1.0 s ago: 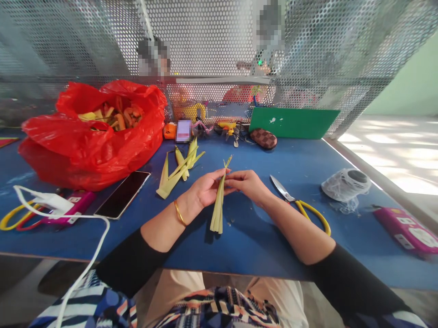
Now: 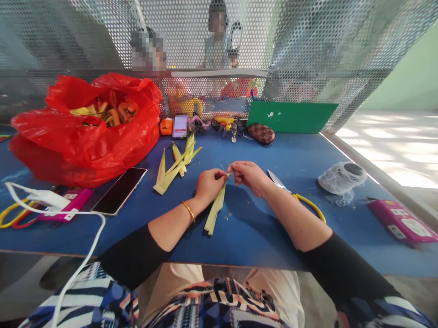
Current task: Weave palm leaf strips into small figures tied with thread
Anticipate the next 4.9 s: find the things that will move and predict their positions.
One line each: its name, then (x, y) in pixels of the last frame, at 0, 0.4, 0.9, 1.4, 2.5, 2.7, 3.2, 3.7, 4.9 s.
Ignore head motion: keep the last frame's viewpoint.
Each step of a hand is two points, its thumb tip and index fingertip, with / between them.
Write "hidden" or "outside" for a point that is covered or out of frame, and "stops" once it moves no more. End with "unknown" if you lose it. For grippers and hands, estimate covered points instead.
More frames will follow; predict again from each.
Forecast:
pale green palm leaf strip bundle: (217, 204) (215, 205) (217, 208) (217, 208) (215, 208) (215, 208) (212, 207) (214, 206) (208, 206)
right hand: (230, 169)/(228, 173) (231, 178)/(224, 181) (241, 186)/(244, 185) (227, 169)/(233, 174) (228, 177)/(229, 179) (229, 175)/(230, 178) (228, 175)/(232, 179) (228, 177)/(232, 180) (227, 178)/(226, 175)

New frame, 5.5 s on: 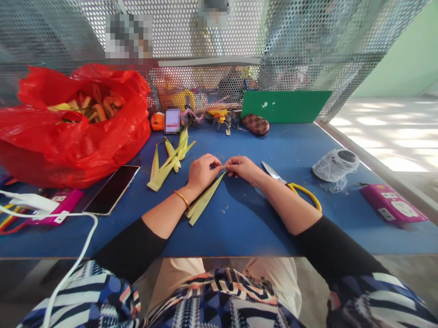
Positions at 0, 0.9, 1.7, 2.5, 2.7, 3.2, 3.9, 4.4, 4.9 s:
pale green palm leaf strip bundle: (206, 197) (204, 199) (208, 199) (204, 199) (205, 200) (205, 200) (206, 197) (205, 197) (197, 193)
right hand: (224, 168)/(224, 170) (220, 171)/(221, 172) (221, 174)/(225, 173) (218, 170)/(222, 171) (219, 168)/(221, 168) (220, 165)/(224, 164) (219, 169)/(221, 162) (225, 162)/(223, 158) (223, 173)/(219, 167)

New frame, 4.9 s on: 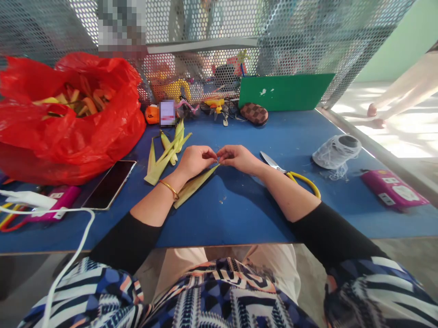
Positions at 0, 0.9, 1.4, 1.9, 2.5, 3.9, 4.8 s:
pale green palm leaf strip bundle: (196, 185) (202, 184) (201, 179) (200, 182) (209, 190) (200, 155) (198, 150)
scissors with red and yellow handles: (287, 173) (287, 173) (287, 173) (287, 173) (287, 173) (284, 177) (231, 192)
left hand: (215, 161)/(217, 161) (218, 157)/(217, 159) (214, 159)/(212, 162) (215, 155)/(211, 156) (219, 152)/(215, 157) (219, 150)/(216, 152) (211, 144)/(206, 153)
right hand: (221, 164)/(216, 158) (218, 160)/(220, 160) (229, 149)/(231, 149) (222, 157)/(223, 155) (216, 158)/(218, 160) (272, 181)/(274, 176) (257, 180)/(219, 192)

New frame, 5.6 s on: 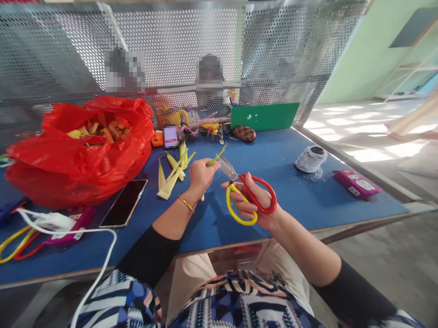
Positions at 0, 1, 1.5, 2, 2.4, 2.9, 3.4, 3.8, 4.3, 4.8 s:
pale green palm leaf strip bundle: (207, 169) (210, 175) (215, 185) (220, 180) (242, 175) (222, 152) (218, 162) (213, 170) (223, 173) (231, 176)
left hand: (217, 164)/(216, 170) (232, 163)/(217, 170) (214, 162)/(219, 165) (212, 157)/(221, 155) (226, 171)/(229, 161) (232, 167)/(237, 175) (217, 160)/(230, 164) (215, 158)/(222, 162) (229, 165)/(235, 175) (243, 173)/(242, 186)
right hand: (242, 170)/(224, 186) (217, 164)/(219, 166) (248, 141)/(243, 131) (214, 173)/(217, 176) (225, 165)/(224, 166) (226, 157)/(228, 158) (227, 161)/(229, 162) (225, 162)/(221, 163) (228, 159)/(231, 159) (228, 156)/(236, 155)

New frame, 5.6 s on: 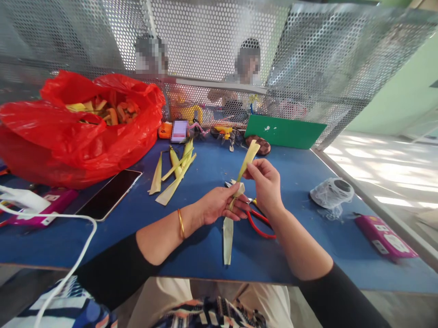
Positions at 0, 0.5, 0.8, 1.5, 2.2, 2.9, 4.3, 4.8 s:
pale green palm leaf strip bundle: (235, 191) (232, 191) (234, 186) (236, 184) (219, 184) (213, 173) (217, 177) (216, 172)
left hand: (241, 180)/(248, 202) (243, 181)/(244, 196) (237, 178)/(244, 194) (237, 195)/(249, 187) (227, 173)/(236, 182) (222, 166)/(229, 174) (223, 169)/(234, 175) (217, 163)/(229, 166)
right hand: (247, 163)/(251, 170) (249, 165)/(254, 171) (250, 164)/(256, 171) (253, 162)/(251, 164) (212, 216)/(213, 223) (236, 178)/(239, 187) (229, 179)/(232, 187) (232, 181)/(238, 193)

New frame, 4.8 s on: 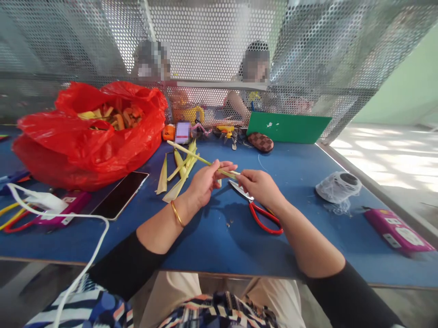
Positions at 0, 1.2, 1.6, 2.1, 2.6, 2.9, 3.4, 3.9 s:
pale green palm leaf strip bundle: (219, 170) (224, 181) (222, 182) (218, 180) (221, 179) (224, 177) (225, 178) (227, 182)
left hand: (219, 161)/(231, 164) (226, 168)/(233, 166) (222, 164)/(230, 164) (215, 165)/(225, 158) (219, 168)/(226, 164) (225, 169)/(231, 170) (225, 166)/(231, 167) (229, 168)/(237, 172)
right hand: (235, 178)/(241, 190) (227, 187)/(223, 188) (225, 192)/(220, 194) (226, 186)/(223, 189) (222, 184)/(222, 191) (237, 166)/(233, 183) (232, 165)/(233, 182) (228, 175)/(227, 178)

